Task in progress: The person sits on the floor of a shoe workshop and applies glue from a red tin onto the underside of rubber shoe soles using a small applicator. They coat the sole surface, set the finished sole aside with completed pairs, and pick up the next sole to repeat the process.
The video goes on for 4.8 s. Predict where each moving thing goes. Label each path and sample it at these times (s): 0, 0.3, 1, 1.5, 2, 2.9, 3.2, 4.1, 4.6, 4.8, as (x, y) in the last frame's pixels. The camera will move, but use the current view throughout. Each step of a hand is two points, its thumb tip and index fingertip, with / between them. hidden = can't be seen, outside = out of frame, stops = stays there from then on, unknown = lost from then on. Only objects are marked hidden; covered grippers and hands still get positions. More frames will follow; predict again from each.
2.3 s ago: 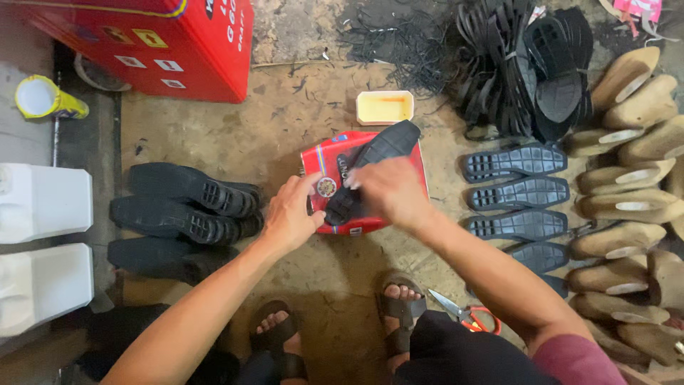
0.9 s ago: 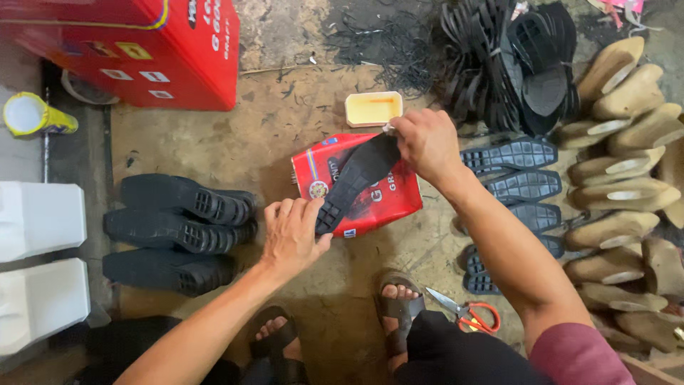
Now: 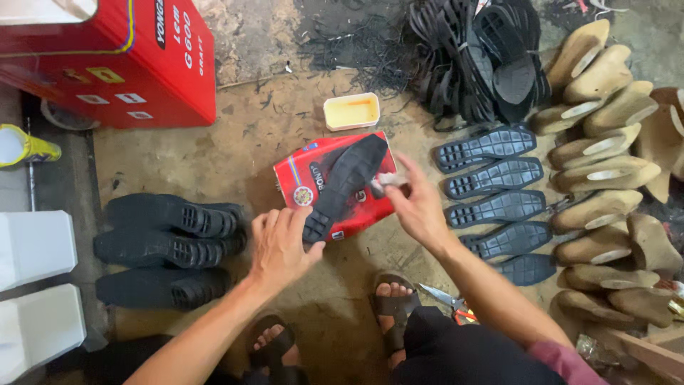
small white cloth applicator: (383, 183) (377, 196) (431, 205) (489, 284) (504, 272) (400, 205) (407, 201) (379, 205) (386, 224) (376, 229)
small dented red glue tin: (338, 186) (338, 186) (338, 186) (338, 186) (338, 186) (346, 197) (353, 204) (353, 198) stops
black rubber sole: (344, 186) (354, 188) (409, 201) (499, 270) (506, 272) stops
stack of black rubber soles: (162, 288) (162, 288) (162, 288) (162, 288) (162, 288) (162, 288) (162, 288) (187, 279) (168, 316) (193, 244)
left hand: (320, 245)/(308, 207) (344, 248)/(322, 219) (300, 235)/(297, 202) (287, 234)/(290, 207) (297, 245)/(304, 212) (312, 262)/(301, 225) (317, 261)/(302, 224) (176, 284)/(198, 273) (162, 316)/(180, 297) (192, 251)/(207, 226)
right hand: (388, 191)/(391, 165) (373, 215)/(384, 189) (414, 234)/(448, 190) (466, 285)/(510, 283) (486, 275)/(520, 266) (400, 233)/(412, 186) (410, 225)/(411, 180) (389, 209)/(376, 192) (390, 225)/(377, 211) (382, 230)/(369, 216)

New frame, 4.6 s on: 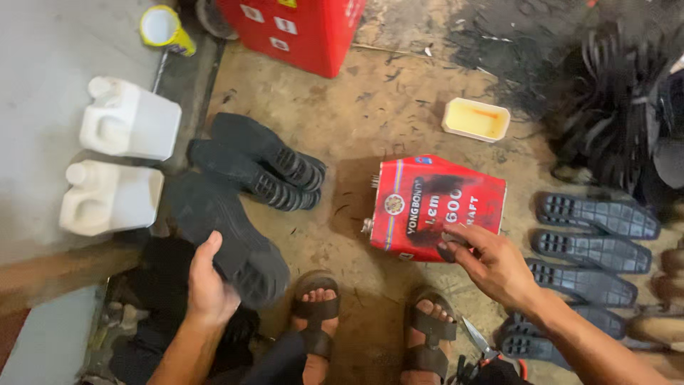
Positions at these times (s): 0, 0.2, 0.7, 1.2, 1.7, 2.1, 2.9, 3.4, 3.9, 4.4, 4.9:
small white cloth applicator: (449, 245) (438, 246) (422, 246) (432, 245) (433, 246) (470, 219) (509, 144) (486, 120) (479, 121) (492, 163) (427, 209)
stack of black rubber soles: (227, 237) (286, 186) (352, 121) (361, 122) (318, 105) stops
black rubber sole: hidden hidden hidden hidden (358, 124) (358, 124) (358, 123) (438, 190) (435, 207) (434, 208) (437, 203)
left hand: (216, 233)/(235, 223) (272, 190)/(290, 172) (346, 116)/(342, 128) (354, 121)/(348, 124) (316, 97)/(312, 93) (340, 134)/(337, 120) (332, 177)/(323, 156) (377, 236)/(386, 209) (379, 246)/(386, 226) (384, 251)/(388, 227) (382, 248)/(391, 218)
right hand: (452, 249)/(445, 228) (444, 250)/(436, 230) (425, 253)/(420, 233) (433, 256)/(427, 238) (438, 255)/(430, 231) (472, 225)/(477, 207) (518, 142)/(521, 135) (487, 120)/(487, 116) (472, 120)/(477, 117) (492, 170)/(495, 161) (442, 216)/(439, 201)

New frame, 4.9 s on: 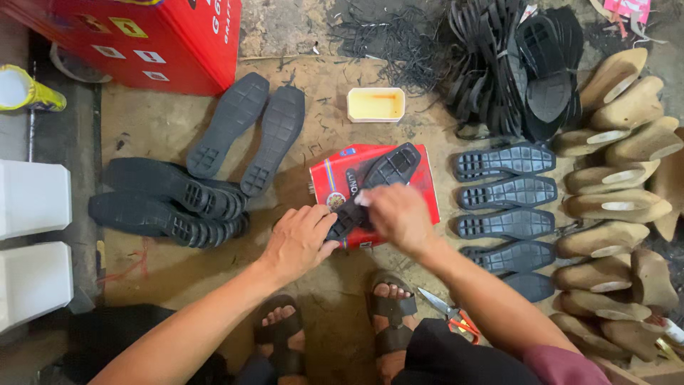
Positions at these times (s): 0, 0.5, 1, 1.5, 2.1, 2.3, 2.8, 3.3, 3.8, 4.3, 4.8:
small white cloth applicator: (363, 198) (404, 147) (392, 190) (364, 206) (337, 224) (345, 237) (381, 204) (362, 224) (420, 150) (414, 159) (354, 201)
left hand: (334, 248)/(333, 217) (333, 249)/(333, 218) (332, 250)/(332, 220) (332, 235)/(336, 204) (316, 221)/(327, 185) (325, 219)/(328, 183) (327, 220)/(328, 182) (328, 221)/(328, 180) (328, 226)/(335, 194) (252, 141)/(246, 123) (335, 242)/(335, 199)
right hand: (379, 200)/(372, 188) (402, 160)/(400, 151) (400, 199)/(397, 189) (380, 214)/(372, 203) (354, 233)/(338, 217) (366, 246)/(346, 237) (391, 218)/(379, 203) (382, 238)/(362, 223) (424, 156)/(422, 147) (422, 170)/(418, 155) (368, 205)/(358, 195)

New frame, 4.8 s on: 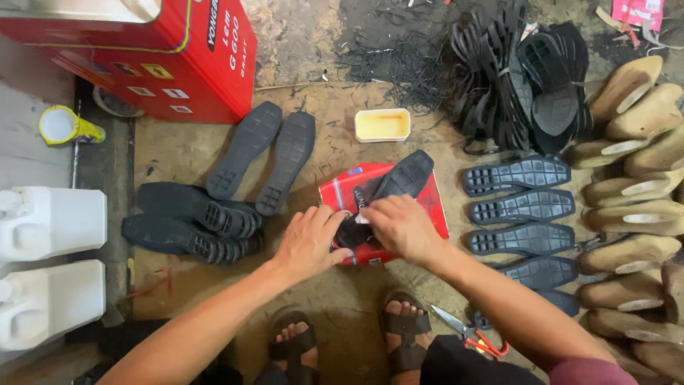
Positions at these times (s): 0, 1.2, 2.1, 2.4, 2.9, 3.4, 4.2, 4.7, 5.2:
small white cloth applicator: (363, 217) (448, 178) (557, 170) (549, 177) (473, 164) (418, 167) (406, 180) (394, 121) (393, 120)
black rubber sole: (384, 199) (397, 205) (509, 173) (510, 174) (516, 175) stops
black rubber sole: (286, 161) (286, 161) (286, 161) (286, 157) (341, 160) (376, 208) (376, 206) stops
left hand: (345, 257)/(344, 216) (364, 258)/(367, 228) (276, 194)/(269, 171) (271, 206)/(265, 181) (313, 222)/(308, 198) (340, 263)/(341, 233) (339, 264)/(341, 235) (344, 265)/(344, 236) (345, 265)/(345, 237)
right hand: (377, 221)/(367, 211) (418, 221)/(457, 185) (512, 170)/(582, 160) (507, 174)/(574, 164) (467, 172)/(486, 151) (420, 173)/(419, 163) (412, 188)/(407, 178) (390, 121)/(386, 121) (390, 119)/(389, 119)

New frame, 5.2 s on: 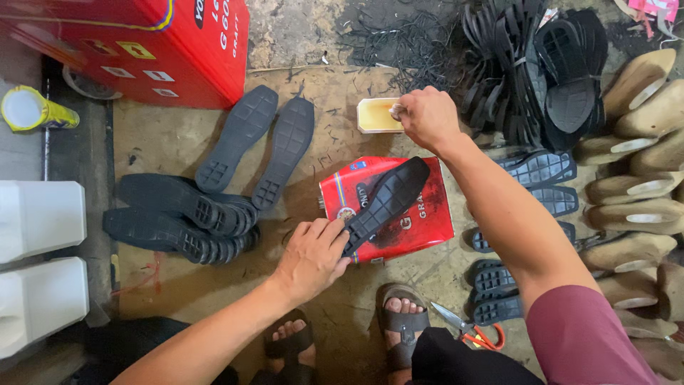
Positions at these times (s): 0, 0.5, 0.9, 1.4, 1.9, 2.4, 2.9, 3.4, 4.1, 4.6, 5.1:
small white cloth applicator: (398, 111) (421, 172) (414, 167) (415, 153) (388, 227) (396, 201) (348, 225) (365, 243) (387, 195) (348, 242) (422, 179)
left hand: (345, 264)/(345, 235) (343, 263)/(347, 234) (340, 260)/(346, 234) (340, 259)/(346, 234) (340, 259)/(346, 232) (339, 249)/(345, 218) (325, 238)/(334, 202) (335, 235)/(337, 197) (330, 234)/(336, 193) (320, 223)/(337, 189) (348, 255)/(352, 202)
right hand: (394, 110)/(393, 109) (422, 183)/(422, 173) (408, 189)/(407, 180) (426, 161)/(422, 151) (401, 231)/(398, 220) (400, 215)/(394, 206) (360, 239)/(352, 224) (386, 256)/(366, 244) (389, 215)/(379, 202) (368, 246)/(350, 229) (420, 192)/(415, 184)

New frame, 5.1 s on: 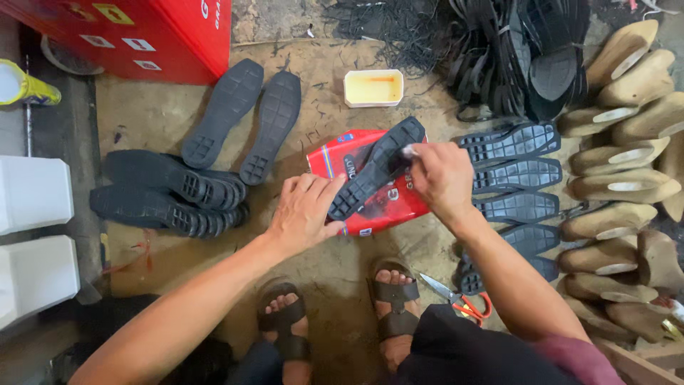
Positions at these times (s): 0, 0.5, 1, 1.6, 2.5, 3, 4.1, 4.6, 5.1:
small white cloth applicator: (409, 152) (368, 158) (397, 179) (419, 150) (532, 173) (525, 175) (389, 86) stops
black rubber sole: (375, 169) (374, 170) (374, 170) (393, 174) (507, 174) (505, 178) (512, 176) stops
black rubber sole: (271, 126) (271, 126) (271, 126) (271, 126) (257, 122) (312, 124) (380, 182) stops
left hand: (339, 230)/(341, 176) (338, 226)/(342, 176) (339, 227)/(339, 177) (374, 240)/(364, 188) (252, 181)/(246, 144) (290, 184)/(279, 156) (334, 236)/(339, 213) (337, 237)/(339, 212) (339, 235)/(340, 212)
right hand: (408, 166)/(403, 157) (391, 158)/(382, 150) (403, 187)/(402, 170) (390, 201)/(429, 154) (491, 173)/(555, 165) (491, 183)/(540, 163) (383, 84)/(381, 81) (379, 84)/(377, 81) (379, 80)/(376, 76)

